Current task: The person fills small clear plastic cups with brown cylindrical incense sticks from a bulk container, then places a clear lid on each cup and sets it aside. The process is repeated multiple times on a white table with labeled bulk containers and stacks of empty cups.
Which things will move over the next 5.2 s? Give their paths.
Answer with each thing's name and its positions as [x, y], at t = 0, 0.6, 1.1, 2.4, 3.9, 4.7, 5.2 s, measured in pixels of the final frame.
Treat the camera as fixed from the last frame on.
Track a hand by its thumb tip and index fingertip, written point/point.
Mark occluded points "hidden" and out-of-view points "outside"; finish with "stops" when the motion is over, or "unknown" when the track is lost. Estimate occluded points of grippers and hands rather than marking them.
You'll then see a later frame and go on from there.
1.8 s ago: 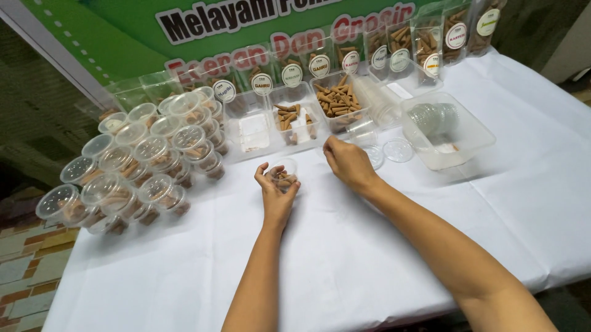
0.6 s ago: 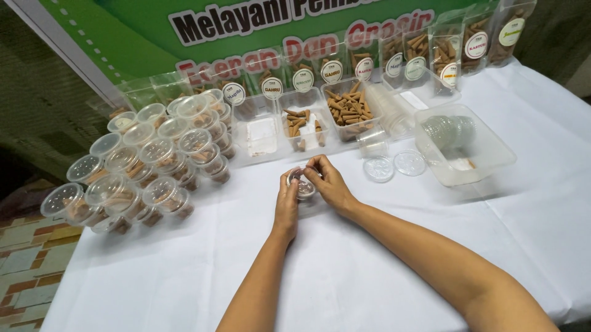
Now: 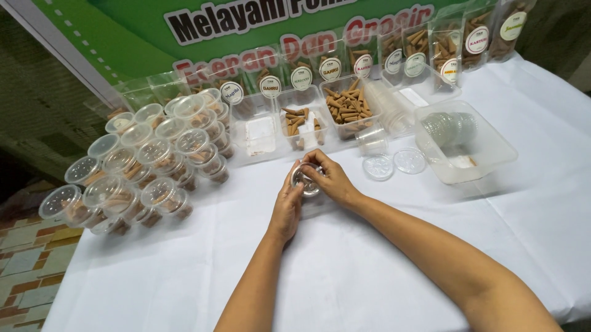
left hand: [306, 183]/[300, 161] [281, 174]/[285, 170] [294, 176]/[280, 170] [282, 175]/[294, 165] [289, 176]/[295, 166] [292, 177]/[298, 171] [290, 177]/[299, 171]

